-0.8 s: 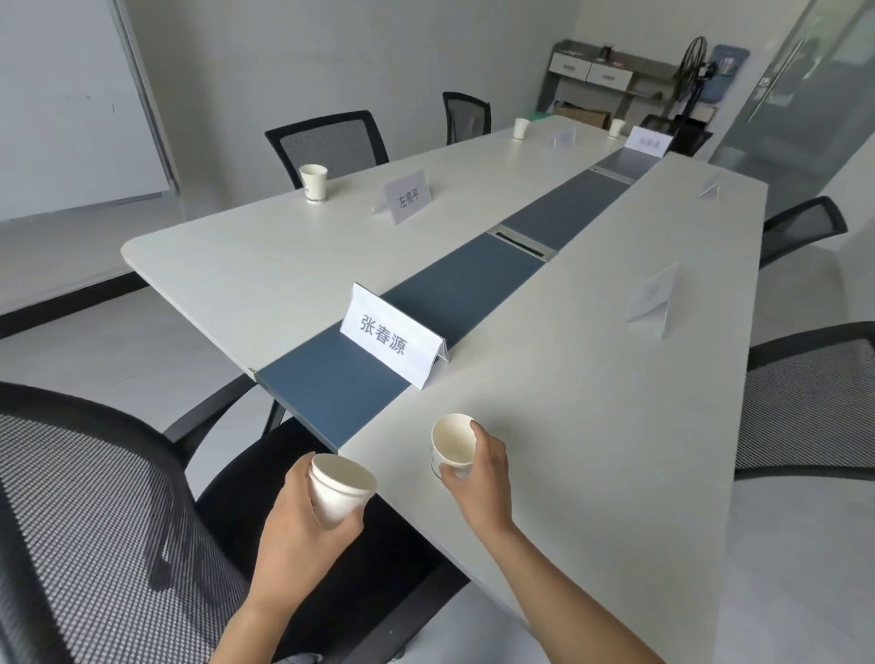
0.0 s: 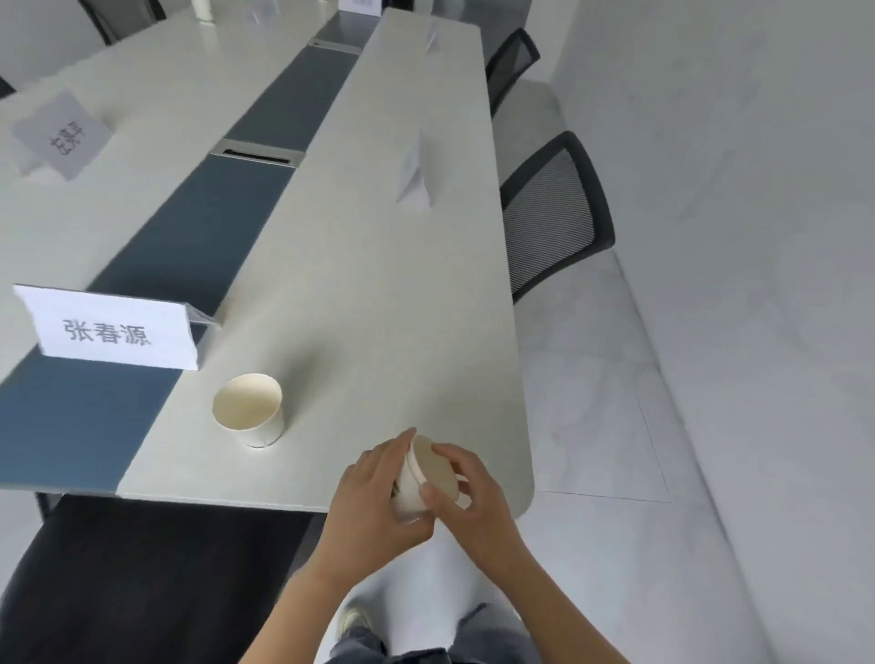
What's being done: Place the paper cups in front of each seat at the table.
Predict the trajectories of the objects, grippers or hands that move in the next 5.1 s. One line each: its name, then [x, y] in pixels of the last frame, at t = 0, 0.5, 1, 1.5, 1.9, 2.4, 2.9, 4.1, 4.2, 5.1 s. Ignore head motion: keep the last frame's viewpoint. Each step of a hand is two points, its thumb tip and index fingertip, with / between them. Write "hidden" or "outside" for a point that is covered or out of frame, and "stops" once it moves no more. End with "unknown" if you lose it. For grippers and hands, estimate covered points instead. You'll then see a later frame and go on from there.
white paper cup: hidden hidden hidden [797, 370] [758, 313] [708, 232] [644, 141] [470, 136] [464, 140] [460, 151]
white paper cup: [422, 479] [724, 537] [808, 521] [805, 362] [769, 302] [720, 231] [649, 145] [518, 131] [517, 131] [542, 104]
left hand: [431, 510]/[416, 419] [741, 569]/[696, 473] [846, 557]/[788, 477] [833, 379]/[809, 340] [792, 312]/[770, 286] [743, 233]/[703, 220] [669, 146]/[634, 132] [524, 131]/[506, 127] [524, 133]/[506, 125] [552, 109]/[521, 111]
right hand: [419, 491]/[424, 447] [730, 538]/[740, 503] [803, 516]/[828, 494] [819, 355]/[829, 343] [779, 295]/[784, 287] [731, 211]/[728, 205] [674, 122]/[667, 114] [486, 127]/[472, 110] [480, 131]/[465, 114] [548, 94]/[536, 87]

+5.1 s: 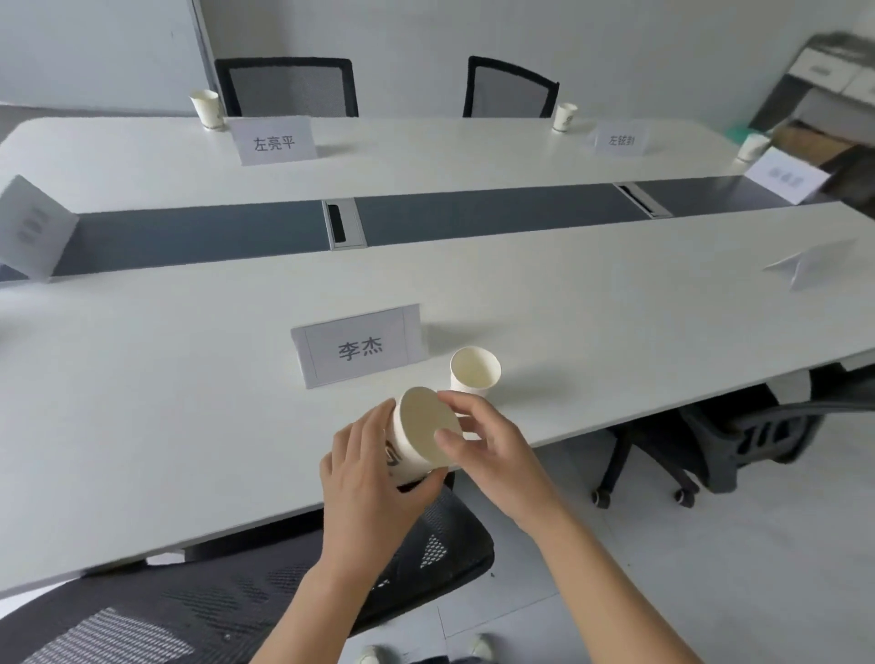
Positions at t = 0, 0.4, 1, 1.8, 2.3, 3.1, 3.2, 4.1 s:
white paper cup: [418, 434] [551, 487] outside outside outside outside outside outside
left hand: [448, 467]/[400, 403] [552, 517]/[532, 438] outside outside outside outside outside/[859, 296] [857, 320]/[820, 307]
right hand: [425, 430]/[427, 394] [542, 511]/[567, 439] outside outside outside outside outside outside

